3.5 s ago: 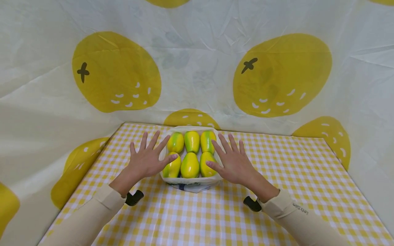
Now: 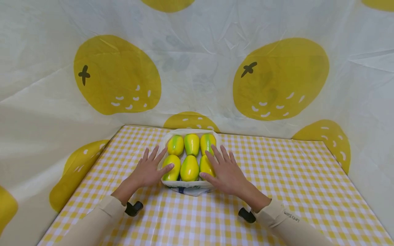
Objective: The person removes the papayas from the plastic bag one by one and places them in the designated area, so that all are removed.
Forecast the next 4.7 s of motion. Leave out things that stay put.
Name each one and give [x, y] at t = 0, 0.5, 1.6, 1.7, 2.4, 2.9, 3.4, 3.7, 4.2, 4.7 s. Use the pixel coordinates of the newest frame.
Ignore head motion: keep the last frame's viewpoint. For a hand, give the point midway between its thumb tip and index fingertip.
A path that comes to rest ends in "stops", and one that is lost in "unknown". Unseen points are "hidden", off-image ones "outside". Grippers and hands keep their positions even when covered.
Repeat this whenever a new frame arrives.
yellow-green papaya: [209, 168] [209, 168] [209, 168] [209, 168] [209, 168] [209, 168] [209, 168] [210, 168] [213, 165] [218, 161]
right hand: [208, 163] [206, 164] [202, 162] [203, 162] [208, 163] [208, 165] [208, 165] [209, 165] [214, 162] [218, 158]

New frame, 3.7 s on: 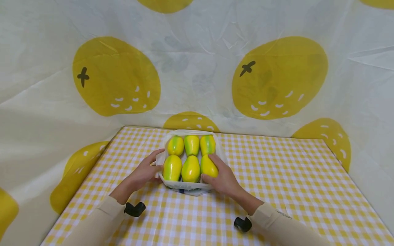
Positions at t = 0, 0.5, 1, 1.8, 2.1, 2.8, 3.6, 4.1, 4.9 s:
yellow-green papaya: [210, 167] [213, 165] [218, 161] [225, 157] [229, 155] [238, 153] [245, 151] [249, 150] [255, 148]
right hand: [209, 164] [214, 162] [218, 158] [226, 154] [229, 153] [238, 151] [246, 148] [249, 146] [256, 145]

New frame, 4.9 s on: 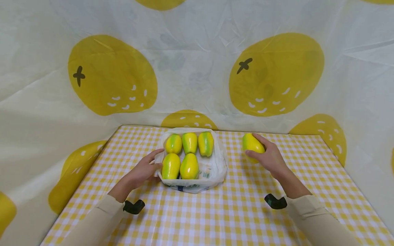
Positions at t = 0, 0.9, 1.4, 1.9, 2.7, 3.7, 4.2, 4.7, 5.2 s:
yellow-green papaya: [253, 146] [261, 142] [265, 142] [269, 142] [274, 142] [280, 143] [283, 144] [284, 145] [286, 146]
right hand: [254, 142] [262, 138] [267, 137] [270, 136] [275, 138] [281, 138] [284, 139] [286, 139] [288, 140]

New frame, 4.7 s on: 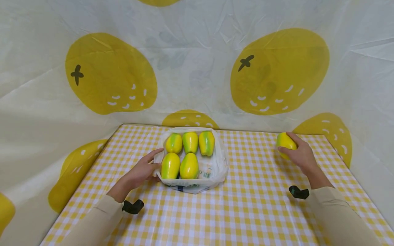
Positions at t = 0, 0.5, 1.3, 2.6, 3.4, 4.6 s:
yellow-green papaya: [287, 145] [289, 146] [292, 148] [295, 150] [298, 151] [294, 152]
right hand: [289, 139] [291, 140] [294, 141] [297, 143] stops

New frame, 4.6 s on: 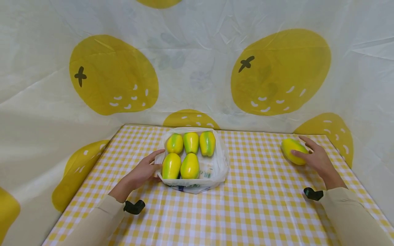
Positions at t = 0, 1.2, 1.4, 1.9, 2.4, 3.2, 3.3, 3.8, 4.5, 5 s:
right hand: [301, 143] [276, 136] [270, 137] [260, 139] [254, 143] [243, 148] [241, 149] unknown

